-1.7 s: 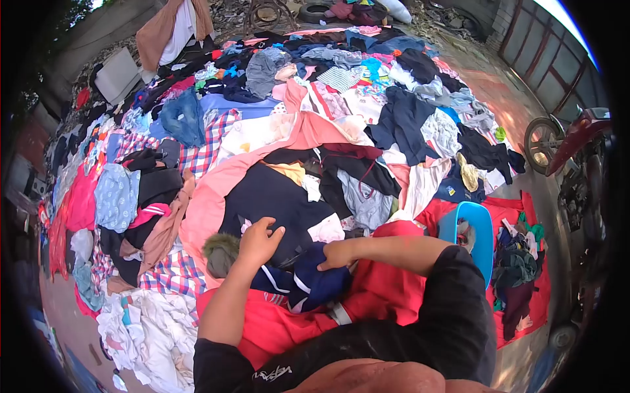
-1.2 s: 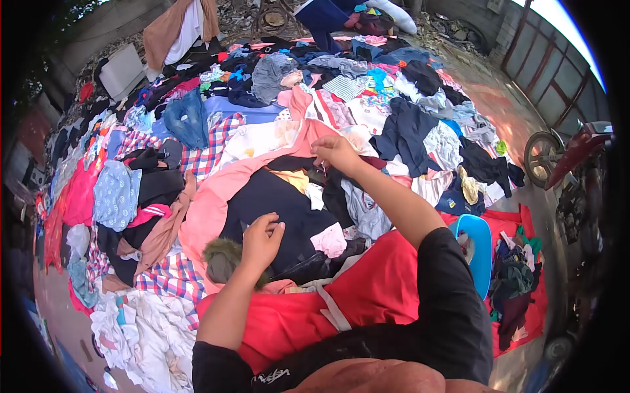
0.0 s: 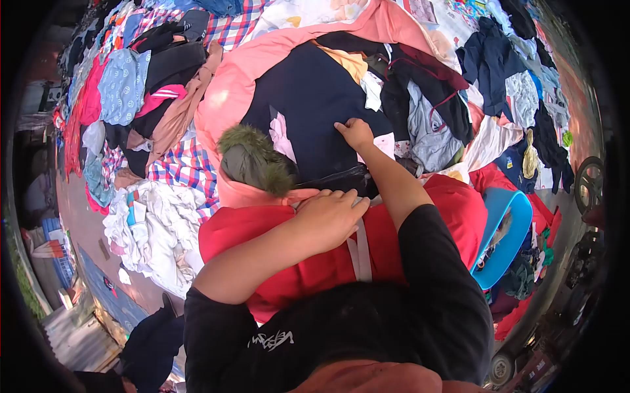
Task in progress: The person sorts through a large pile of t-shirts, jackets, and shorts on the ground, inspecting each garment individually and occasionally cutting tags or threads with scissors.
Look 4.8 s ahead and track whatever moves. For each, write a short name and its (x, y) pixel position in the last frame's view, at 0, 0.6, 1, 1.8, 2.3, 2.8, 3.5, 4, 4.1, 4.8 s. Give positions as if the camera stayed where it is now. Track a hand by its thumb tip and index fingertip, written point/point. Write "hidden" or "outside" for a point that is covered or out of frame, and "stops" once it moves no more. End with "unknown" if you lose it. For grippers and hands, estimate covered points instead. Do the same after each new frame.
dark navy blazer: (310, 110) (370, 110) (342, 119) outside (502, 347) (477, 330) outside outside outside outside
left hand: (352, 226)/(363, 202) (341, 231)/(344, 215) (347, 231)/(352, 211) (347, 151)/(334, 112) (442, 287)/(472, 194) (589, 253)/(559, 173) unknown
right hand: (342, 126)/(349, 129) (460, 137)/(462, 134) (333, 97)/(348, 90) (421, 165)/(425, 144) unknown

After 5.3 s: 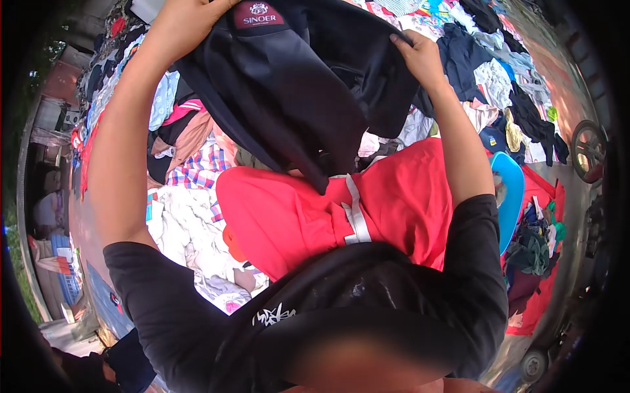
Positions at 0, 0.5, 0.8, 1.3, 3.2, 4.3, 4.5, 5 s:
dark navy blazer: (300, 88) (298, 44) (292, 43) (257, 71) (313, 67) (121, 104) (107, 111) (146, 106)
right hand: (390, 40)/(394, 38) (347, 83)/(357, 54) (304, 141)/(310, 100) (316, 141)/(319, 134) (373, 132)/(375, 120) unknown

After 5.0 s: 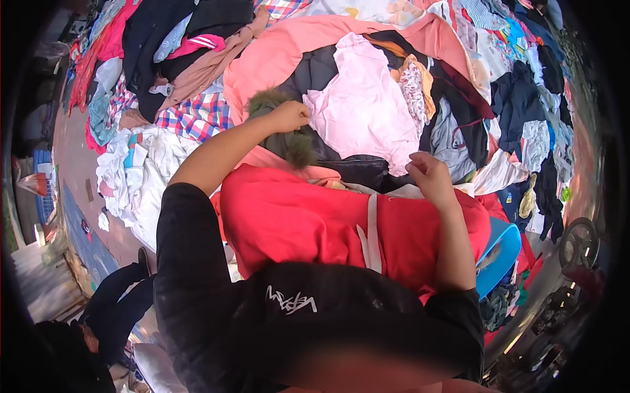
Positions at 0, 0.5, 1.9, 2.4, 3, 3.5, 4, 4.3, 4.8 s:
light pink shirt: (364, 106) (378, 112) (392, 108) (500, 128) (432, 264) (429, 145) hidden hidden hidden
gray puffer jacket: (317, 71) (317, 71) (317, 71) (317, 71) (317, 71) (317, 71) (317, 71) (356, 112) (347, 107)
left hand: (307, 120)/(306, 119) (334, 101)/(328, 96) unknown
right hand: (410, 167)/(413, 158) (424, 167)/(429, 158) (456, 134)/(456, 125) (549, 175)/(554, 163) (418, 234)/(419, 193) (500, 117)/(493, 107) (429, 119)/(431, 122) (399, 145)/(411, 148) (307, 181)/(321, 184)

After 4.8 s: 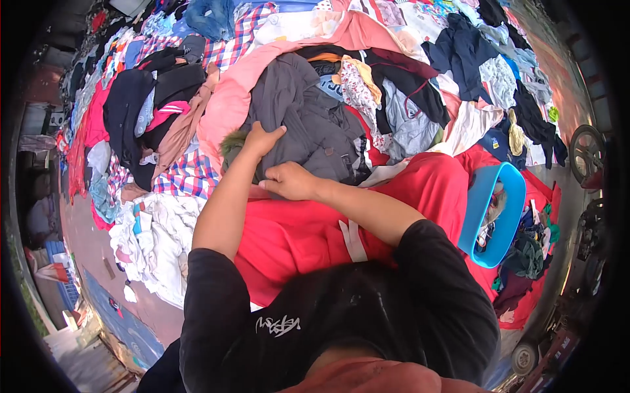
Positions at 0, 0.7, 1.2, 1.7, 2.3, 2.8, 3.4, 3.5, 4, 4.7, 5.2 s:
gray puffer jacket: (300, 123) (371, 264) (266, 135) (308, 103) (318, 96) (329, 79) (329, 94) (331, 100) (332, 119) (326, 91) (323, 86)
left hand: (282, 129)/(263, 123) (347, 303)/(325, 286) (60, 255)/(57, 169) (156, 27)/(145, 24) (304, 129)/(300, 125) (315, 115)/(304, 122) (312, 125)/(312, 117) (305, 120)/(303, 112) (270, 132)/(275, 135) (324, 121)/(311, 121) (320, 134)/(316, 134)
right hand: (265, 187)/(280, 187) (367, 123)/(348, 128) unknown

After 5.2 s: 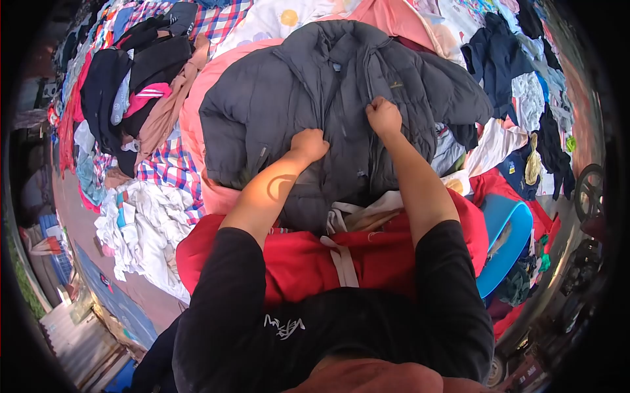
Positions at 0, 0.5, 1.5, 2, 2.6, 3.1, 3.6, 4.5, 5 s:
gray puffer jacket: (340, 118) (339, 127) (334, 127) (347, 123) (342, 125) (333, 122) (340, 134) (341, 154) (352, 144)
left hand: (323, 142)/(318, 141) (333, 184)/(331, 182) (329, 106)/(330, 107) (342, 116)/(334, 117) (336, 106)/(327, 89) (303, 172)/(305, 169) (361, 167)/(362, 157) (159, 162)/(160, 157) (259, 139)/(254, 135)
right hand: (371, 106)/(374, 106) (344, 128)/(355, 127) (336, 113)/(343, 114) (335, 123)/(338, 128) (351, 176)/(358, 180) (376, 151)/(382, 150) (395, 136)/(396, 148) (527, 133)/(526, 135) (447, 152)/(452, 146)

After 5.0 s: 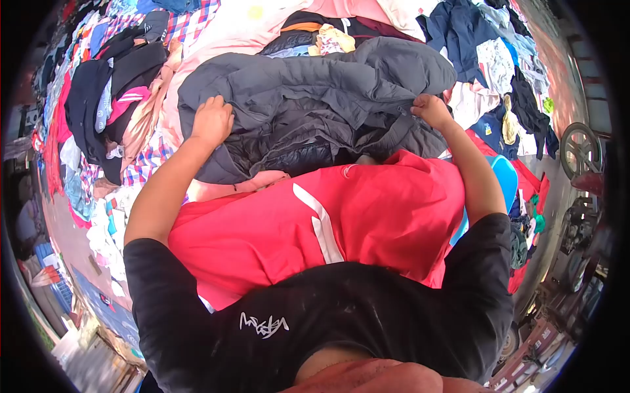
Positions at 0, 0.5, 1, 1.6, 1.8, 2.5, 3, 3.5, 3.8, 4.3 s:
gray puffer jacket: (317, 110) (313, 104) (328, 110) (313, 93) (305, 93) (308, 99) (322, 115) (311, 148) (286, 153) (384, 11)
left hand: (231, 116)/(226, 113) (242, 124)/(241, 97) (180, 64)/(187, 68) (368, 93)/(369, 88) (373, 100)/(371, 90) (201, 101)/(205, 94) (291, 208)/(290, 196) (357, 271)/(358, 263) (349, 280)/(364, 260) (338, 233)/(345, 211)
right hand: (412, 110)/(417, 105) (394, 106)/(396, 95) (452, 50)/(447, 56) (403, 86)/(422, 65) (409, 100)/(414, 77) (459, 87)/(457, 84) (437, 113)/(439, 104) (320, 104)/(321, 118) (322, 28)/(302, 32) unknown

